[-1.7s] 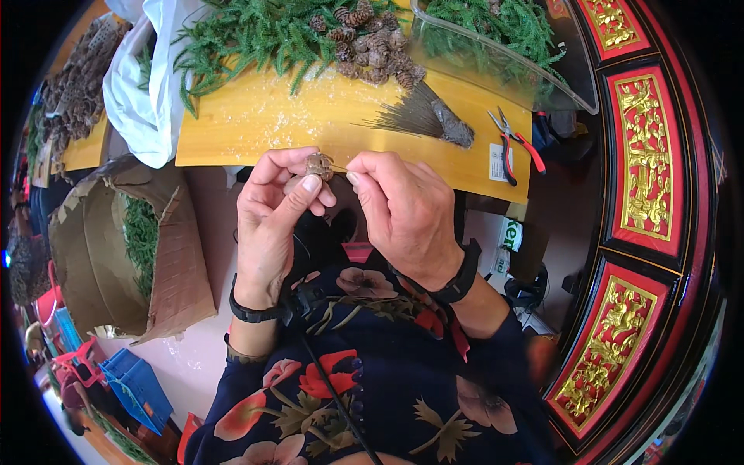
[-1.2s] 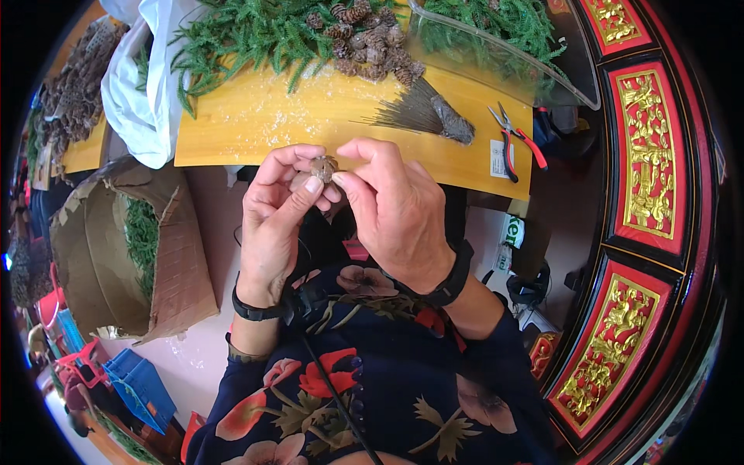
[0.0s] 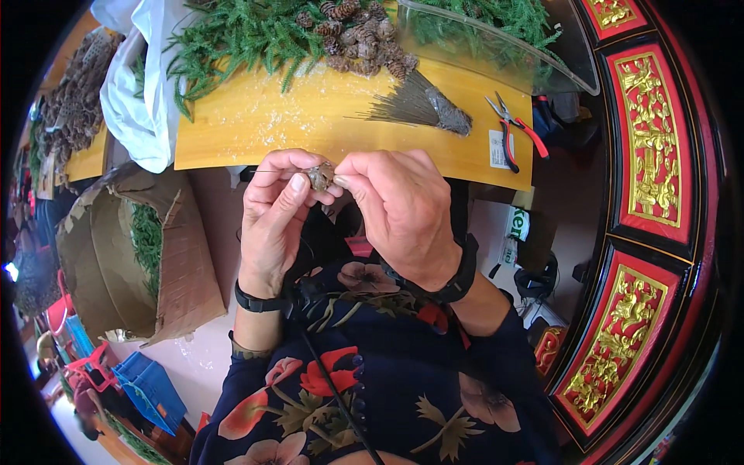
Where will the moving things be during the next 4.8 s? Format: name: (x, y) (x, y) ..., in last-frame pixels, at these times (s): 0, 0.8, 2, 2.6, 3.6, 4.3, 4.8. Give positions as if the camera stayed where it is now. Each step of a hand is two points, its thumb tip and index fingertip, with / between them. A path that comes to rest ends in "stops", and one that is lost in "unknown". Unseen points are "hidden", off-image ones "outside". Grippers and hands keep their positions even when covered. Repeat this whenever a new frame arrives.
small brown pine cone: (320, 178) (321, 195) (335, 205) (343, 199) (344, 192) (339, 186) (348, 188)
thin metal wire: (282, 171) (292, 190) (321, 170) (348, 165) (354, 180) (351, 174) (356, 174)
left hand: (299, 179)/(310, 160) (300, 197)/(314, 181) (324, 201)/(313, 186) (340, 189)/(351, 194) (339, 181)/(344, 190) (338, 175)/(337, 185) (350, 183)/(346, 182)

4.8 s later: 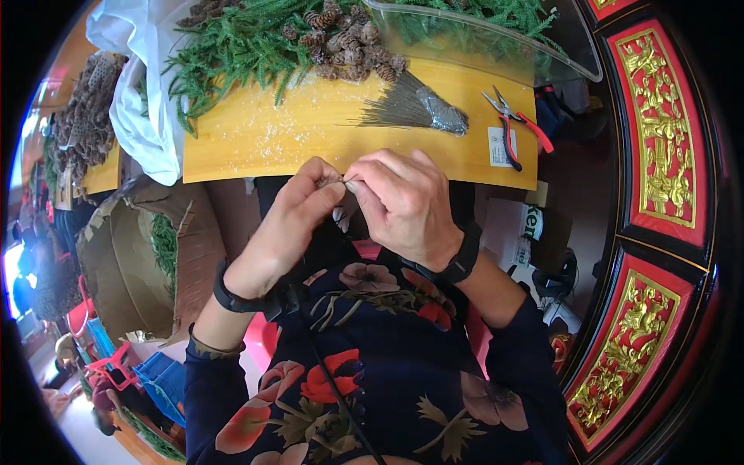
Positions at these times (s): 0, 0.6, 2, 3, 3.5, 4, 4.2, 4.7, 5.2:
small brown pine cone: (336, 196) (346, 198) (327, 215) (243, 141) (362, 163) (409, 170) (411, 174) (397, 153) (398, 142)
thin metal wire: (344, 181) hidden (333, 196) (235, 113) (321, 122) (415, 143) (418, 145) hidden hidden
left hand: (339, 190)/(336, 190) (342, 194)/(345, 198) (327, 223)/(320, 218) (210, 209)/(214, 212) (222, 200)/(223, 204) (220, 76)/(216, 67) (246, 24)/(243, 8) (234, 44)/(217, 31) (215, 89)/(209, 75)
right hand: (361, 185)/(357, 172) (371, 182)/(359, 174) (342, 201)/(337, 196) (242, 117)/(243, 119) (373, 138)/(367, 138) (426, 154)/(415, 151) (429, 157)/(418, 154) (416, 135)/(404, 135) (419, 121)/(407, 120)

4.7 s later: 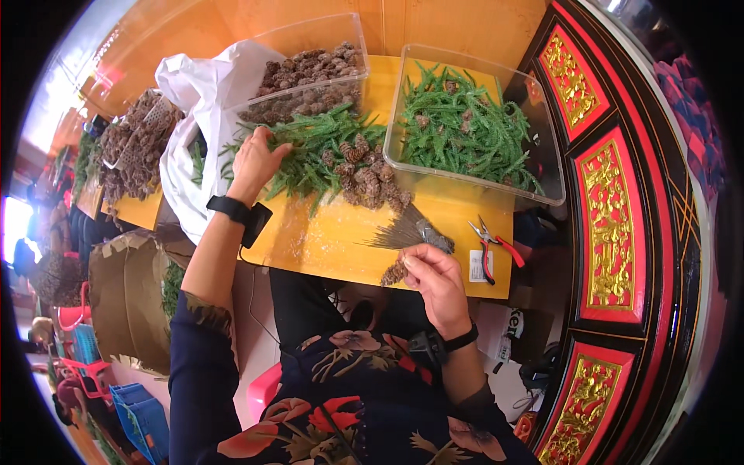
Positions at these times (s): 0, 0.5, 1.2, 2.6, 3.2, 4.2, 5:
small brown pine cone: (395, 273) (396, 266) (369, 266) (349, 282) (348, 275) (359, 277) (375, 273)
thin metal wire: hidden hidden (372, 239) hidden hidden hidden (384, 255)
green artificial pine sprig: hidden hidden (316, 231) (329, 259) (340, 255) (342, 248) (316, 235)
left hand: (280, 149)/(268, 132) (259, 182)/(255, 167) (301, 229)/(301, 217) (312, 260)/(301, 231) (323, 267)/(321, 247) (313, 262)/(324, 247) (312, 257)/(310, 245)
right hand: (410, 261)/(401, 260) (413, 251)/(404, 250) (383, 251)/(373, 248) (362, 270)/(363, 265) (361, 265)/(357, 263) (375, 264)/(366, 259) (390, 260)/(377, 253)

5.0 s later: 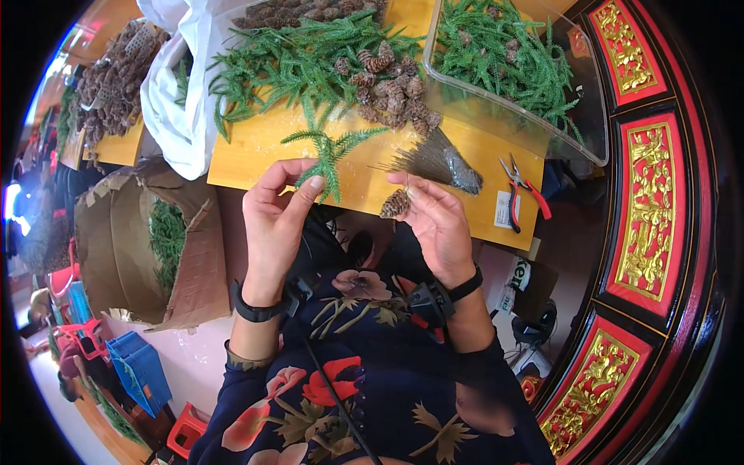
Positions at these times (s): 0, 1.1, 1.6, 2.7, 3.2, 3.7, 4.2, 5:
small brown pine cone: (395, 205) hidden hidden (357, 199) (364, 195) hidden hidden (355, 211)
green artificial pine sprig: (327, 153) (342, 162) (332, 150) (360, 163) (357, 164) (368, 171) (356, 162) (356, 180)
left hand: (320, 181)/(319, 166) (331, 180)/(321, 172) (330, 175)/(321, 171) (326, 176)/(336, 172) (341, 188)/(342, 177) (348, 195)/(351, 190) stops
right hand: (414, 190)/(398, 181) (363, 191)/(370, 186) (366, 193)/(373, 188) (357, 210)/(366, 187) (365, 209)/(373, 184) (365, 211)/(370, 201) (361, 214)/(366, 201) (370, 186)/(374, 169)

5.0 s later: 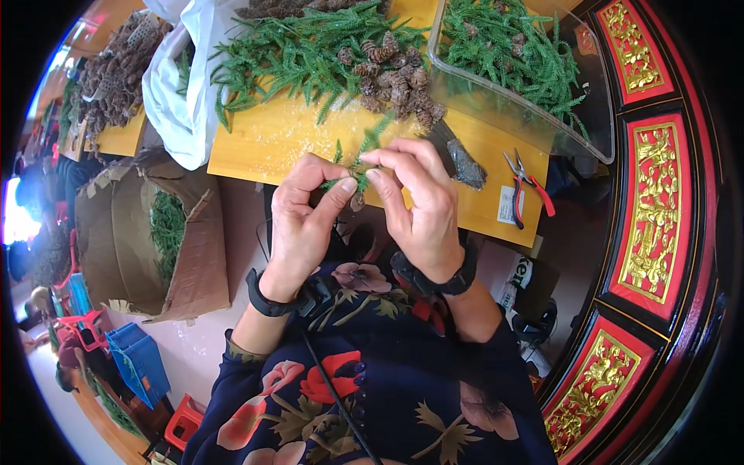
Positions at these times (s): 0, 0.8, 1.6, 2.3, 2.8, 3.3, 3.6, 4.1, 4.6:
small brown pine cone: (357, 201) (360, 249) (360, 222) (354, 229) (344, 242) (339, 251) (335, 234) (325, 231) (328, 219)
green artificial pine sprig: (358, 170) (394, 237) (381, 192) (390, 214) (379, 230) (382, 251) (373, 227) (365, 223) (363, 211)
red and black needle-nose pliers: (522, 178) (522, 178) (525, 178) (463, 217) (400, 200) (400, 204) (400, 197) (385, 191) (384, 182)
left hand: (350, 181)/(348, 181) (373, 226)/(373, 226) (362, 201)/(364, 196) (364, 203)/(369, 200) (356, 216)/(359, 214) (353, 219)/(363, 218) (353, 209)/(357, 207) (338, 197)/(343, 196) (338, 187)/(346, 185)
right hand: (372, 176)/(377, 159) (383, 213)/(381, 202) (514, 213)/(545, 183) (470, 222)/(474, 196) (429, 209)/(416, 177) (416, 206)/(403, 178) (423, 208)/(413, 185) (410, 199)/(400, 170) (411, 203)/(401, 181)

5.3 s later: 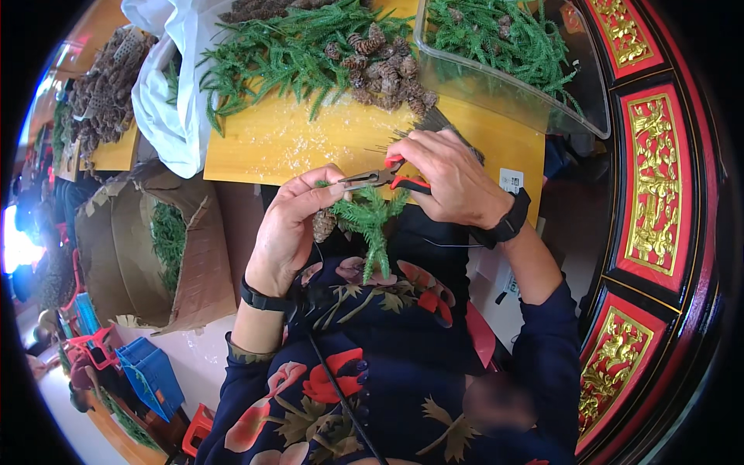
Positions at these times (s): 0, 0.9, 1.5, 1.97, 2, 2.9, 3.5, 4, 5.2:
small brown pine cone: (323, 224) (330, 209) (329, 204) (345, 198) (342, 197) (323, 183) (309, 183) (319, 194) (328, 195)
green artificial pine sprig: (369, 216) (349, 180) (339, 162) (353, 158) (355, 158) (345, 180) (313, 160) (324, 168) (335, 171)
red and black needle-nose pliers: (386, 177) (383, 159) (379, 183) (377, 172) (377, 173) (365, 148) (356, 154) (357, 172) (367, 174)
left hand: (333, 187)/(343, 182) (336, 175)/(334, 173) (331, 173)/(328, 175) (340, 174)/(336, 167) (339, 174)/(336, 166) (320, 164)/(324, 168) (308, 169)/(308, 159) (315, 175)/(317, 165) (321, 182)/(303, 150)
right hand: (416, 184)/(397, 157) (403, 187)/(407, 178) (404, 207)/(411, 190) (402, 199)/(410, 184) (402, 199)/(410, 184) (402, 152)/(407, 146) (392, 179)/(394, 159) (390, 193)/(389, 179) (406, 190)/(410, 177)

